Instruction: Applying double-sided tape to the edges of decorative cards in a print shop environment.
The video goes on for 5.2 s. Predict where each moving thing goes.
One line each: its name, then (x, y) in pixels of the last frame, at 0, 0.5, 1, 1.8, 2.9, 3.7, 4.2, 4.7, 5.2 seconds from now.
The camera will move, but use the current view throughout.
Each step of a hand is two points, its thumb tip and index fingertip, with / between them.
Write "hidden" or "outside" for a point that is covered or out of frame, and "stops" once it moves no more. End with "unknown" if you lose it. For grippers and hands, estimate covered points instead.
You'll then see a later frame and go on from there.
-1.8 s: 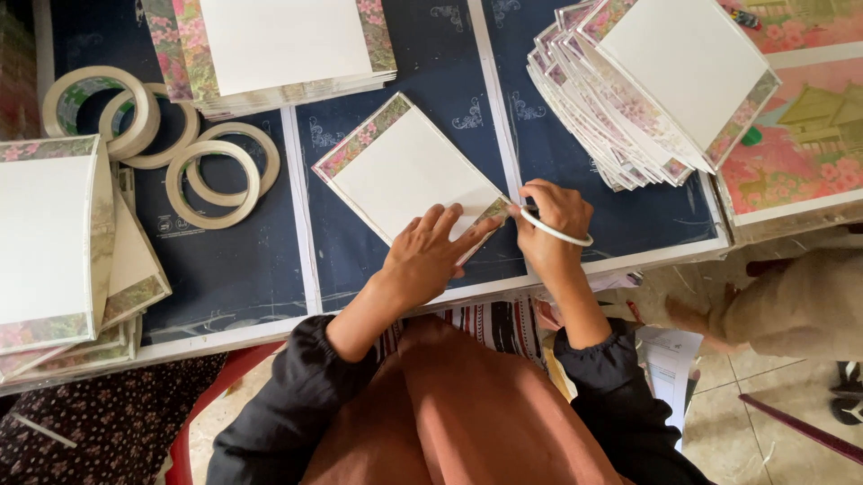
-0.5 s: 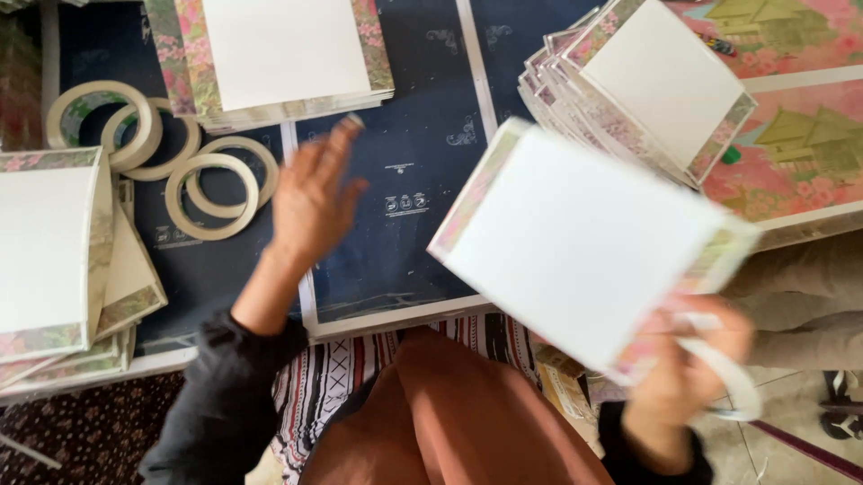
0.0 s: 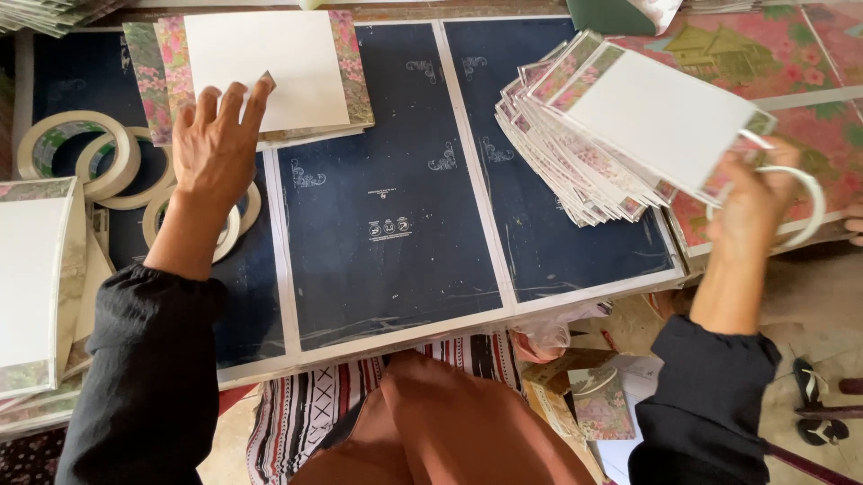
thin white tape roll: (775, 207) (707, 261) (431, 349) (531, 262) (459, 330) (516, 275) (497, 324) (440, 365) (458, 339)
white card with floral borders: (661, 116) (632, 122) stops
white card with floral borders: (267, 71) (392, 224) (390, 241) (396, 240) (388, 224) (389, 223) (404, 215) (394, 249) (392, 248)
left hand: (228, 135)/(263, 78) (401, 285)/(430, 254) (369, 312)/(355, 247) (382, 335)/(367, 257) (407, 318)/(397, 253) (398, 301)/(367, 218) (383, 279)/(386, 228) (380, 343)/(382, 278) (393, 344)/(382, 278)
right hand: (726, 160)/(762, 144) (668, 190)/(699, 179) (382, 332)/(377, 333) (488, 237)/(492, 238) (414, 307)/(417, 304) (483, 251)/(478, 242) (451, 298)/(451, 283) (395, 339)/(393, 333) (413, 308)/(413, 313)

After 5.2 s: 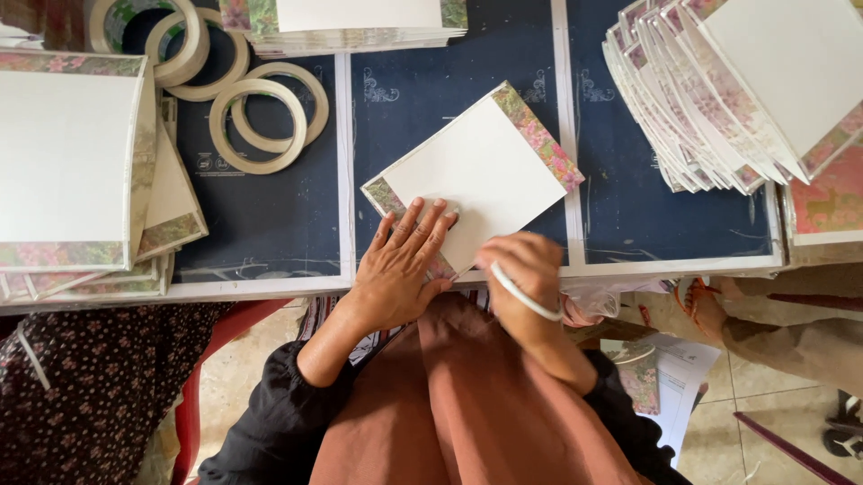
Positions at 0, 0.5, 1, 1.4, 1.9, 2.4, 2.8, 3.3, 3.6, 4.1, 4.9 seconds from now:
thin white tape roll: (526, 292) (607, 211) (580, 273) (519, 317) (511, 317) (525, 300) (523, 287) (594, 224) (608, 232) (572, 327) outside
white card with floral borders: (472, 183) (469, 181) (458, 178) (459, 170) (456, 163) (457, 160) (456, 159) (451, 157) (454, 155) (459, 163) outside
white card with floral borders: (359, 15) (359, 15) (359, 15) (359, 15) (359, 15) (359, 15) (359, 15) (359, 15) (359, 15) (359, 15) outside
left hand: (450, 286)/(450, 215) (451, 285)/(455, 215) (491, 302)/(500, 237) (428, 207)/(432, 155) (444, 228)/(444, 167) (460, 264)/(456, 187) (470, 268)/(460, 189) (474, 269)/(499, 199) (514, 231)/(543, 194) (438, 192)/(428, 102) (301, 24)/outside
right hand: (482, 253)/(481, 258) (566, 180)/(568, 176) (535, 229)/(553, 223) (461, 284)/(484, 267) (453, 285)/(476, 264) (481, 267)/(483, 262) (483, 253)/(482, 251) (552, 199)/(561, 184) (573, 192)/(575, 189) (530, 294)/(538, 265) outside

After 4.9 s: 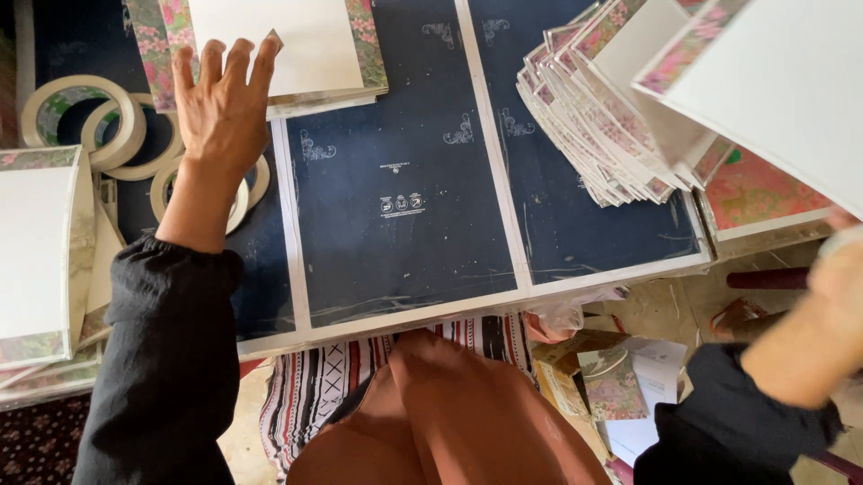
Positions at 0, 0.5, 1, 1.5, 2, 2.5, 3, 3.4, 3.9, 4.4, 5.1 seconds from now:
thin white tape roll: (844, 245) (771, 194) (515, 303) (458, 337) (559, 227) (521, 294) (474, 333) (473, 317) (533, 252) (456, 348) (500, 287)
white card with floral borders: (789, 88) (653, 87) stops
white card with floral borders: (276, 40) (397, 174) (419, 211) (408, 215) (412, 212) (415, 182) (398, 204) (396, 202) (398, 203) (417, 215) (415, 216)
left hand: (234, 100)/(269, 37) (379, 234)/(426, 204) (408, 271)/(402, 212) (410, 317)/(394, 226) (408, 319)/(393, 229) (360, 241)/(338, 179) (415, 299)/(404, 222) (429, 304)/(405, 223) (426, 301)/(418, 237) (402, 302)/(408, 251) (416, 307)/(401, 248)
right hand: outside/(850, 188) (727, 136)/(802, 107) (466, 275)/(458, 270) (411, 309)/(407, 304) (508, 210)/(512, 207) (481, 257)/(485, 253) (429, 301)/(429, 291) (431, 290)/(431, 286) (497, 229)/(495, 219) (400, 327)/(411, 313) (462, 256)/(461, 262)

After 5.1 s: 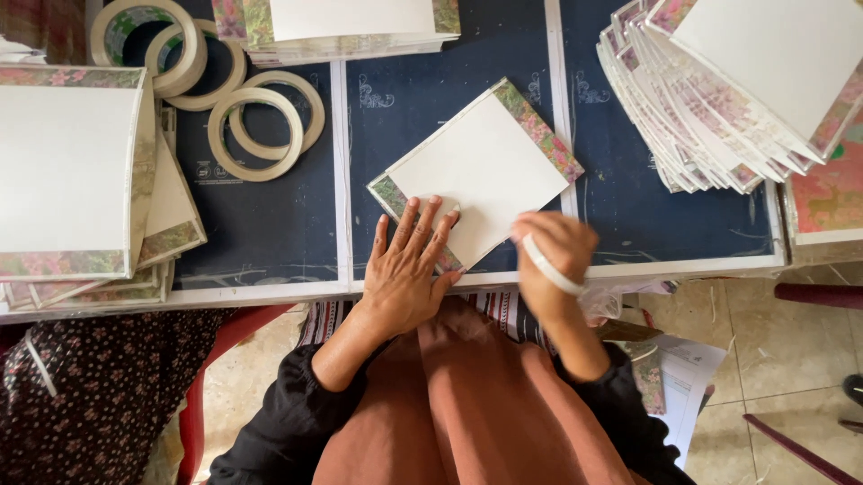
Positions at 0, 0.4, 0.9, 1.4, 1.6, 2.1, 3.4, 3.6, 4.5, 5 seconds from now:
thin white tape roll: (553, 265) (615, 202) (508, 314) (510, 295) (509, 293) (584, 243) hidden hidden (627, 279) (491, 297)
white card with floral borders: (476, 179) (472, 178) (452, 164) (453, 165) (453, 164) (449, 164) (857, 132) outside (764, 58) (764, 58)
white card with floral borders: (352, 18) (352, 18) (352, 18) (352, 18) (352, 18) (352, 18) (352, 18) outside (485, 175) (484, 172)
left hand: (460, 276)/(453, 213) (460, 276)/(457, 215) (440, 231)/(460, 186) (451, 273)/(459, 213) (458, 270)/(455, 208) (462, 271)/(493, 220) (343, 66)/outside (288, 39)/outside (433, 245)/(446, 177) (451, 277)/(445, 190)
right hand: (515, 229)/(514, 234) (571, 168)/(575, 170) (446, 294)/(471, 275) (467, 262)/(467, 262) (471, 257)/(470, 258) (547, 210)/(553, 206) outside outside (573, 235)/(562, 235) (449, 268)/(447, 268)

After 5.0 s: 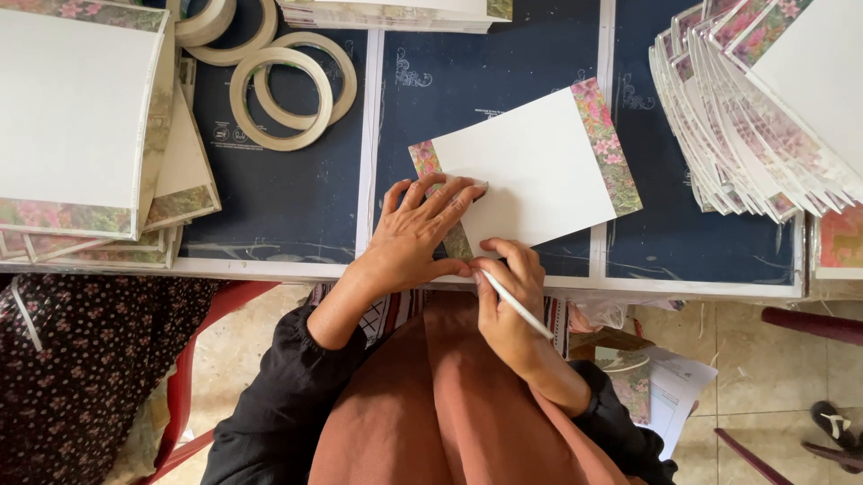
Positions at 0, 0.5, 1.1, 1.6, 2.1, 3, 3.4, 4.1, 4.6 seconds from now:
thin white tape roll: (516, 304) (667, 237) (620, 275) (521, 320) (535, 323) (606, 244) (539, 321) (539, 293) (650, 191)
white card with floral borders: (526, 175) (518, 173) (538, 136) (473, 166) (471, 166) (468, 167) (519, 165) (516, 166) (508, 162)
left hand: (474, 279)/(480, 188) (472, 279)/(483, 185) (436, 179)/(447, 129) (425, 182)/(381, 110) (473, 275)/(479, 201) (485, 282)/(483, 202) (452, 220)/(478, 178) (492, 270)/(486, 190) (487, 269)/(491, 200)
right hand: (476, 270)/(473, 270) (620, 195)/(626, 195) (579, 230)/(597, 218) (460, 286)/(490, 264) (492, 281)/(493, 271) (568, 203)/(570, 202) (478, 294)/(495, 271) (504, 255)/(495, 258) (607, 157)/(607, 164)

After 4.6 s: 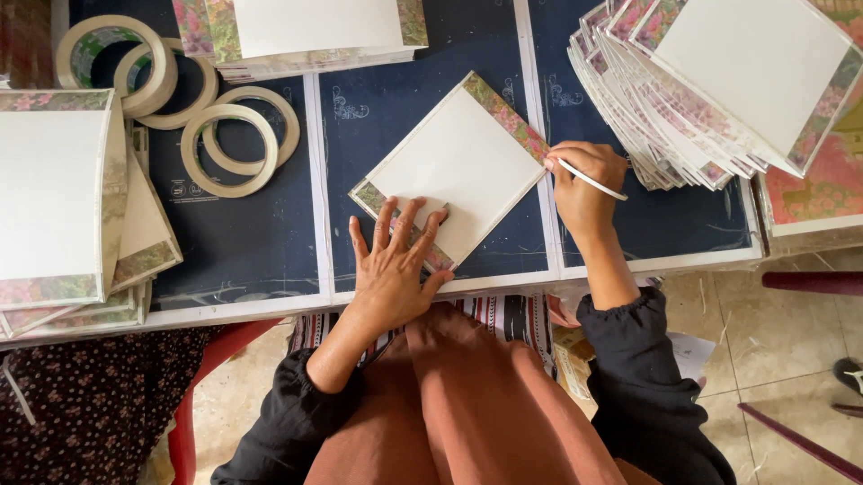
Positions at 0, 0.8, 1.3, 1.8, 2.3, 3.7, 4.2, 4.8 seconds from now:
thin white tape roll: (592, 181) (508, 312) (515, 299) (578, 230) (603, 242) hidden outside (473, 300)
white card with floral borders: (452, 174) (444, 174) (444, 173) (439, 174) (444, 171) hidden (741, 60) (741, 60)
white card with floral borders: (318, 26) (318, 26) (318, 26) (318, 26) (318, 26) outside (399, 99) (445, 183)
left hand: (449, 277)/(441, 211) (456, 271)/(445, 199) (472, 277)/(448, 199) (468, 280)/(451, 199) (491, 256)/(528, 220) (258, 61)/outside (388, 171)/(426, 133) (421, 264)/(412, 187)
right hand: (548, 155)/(547, 161) (451, 287)/(477, 270) (474, 266)/(470, 265) (540, 197)/(540, 195) (564, 208)/(565, 210) unknown

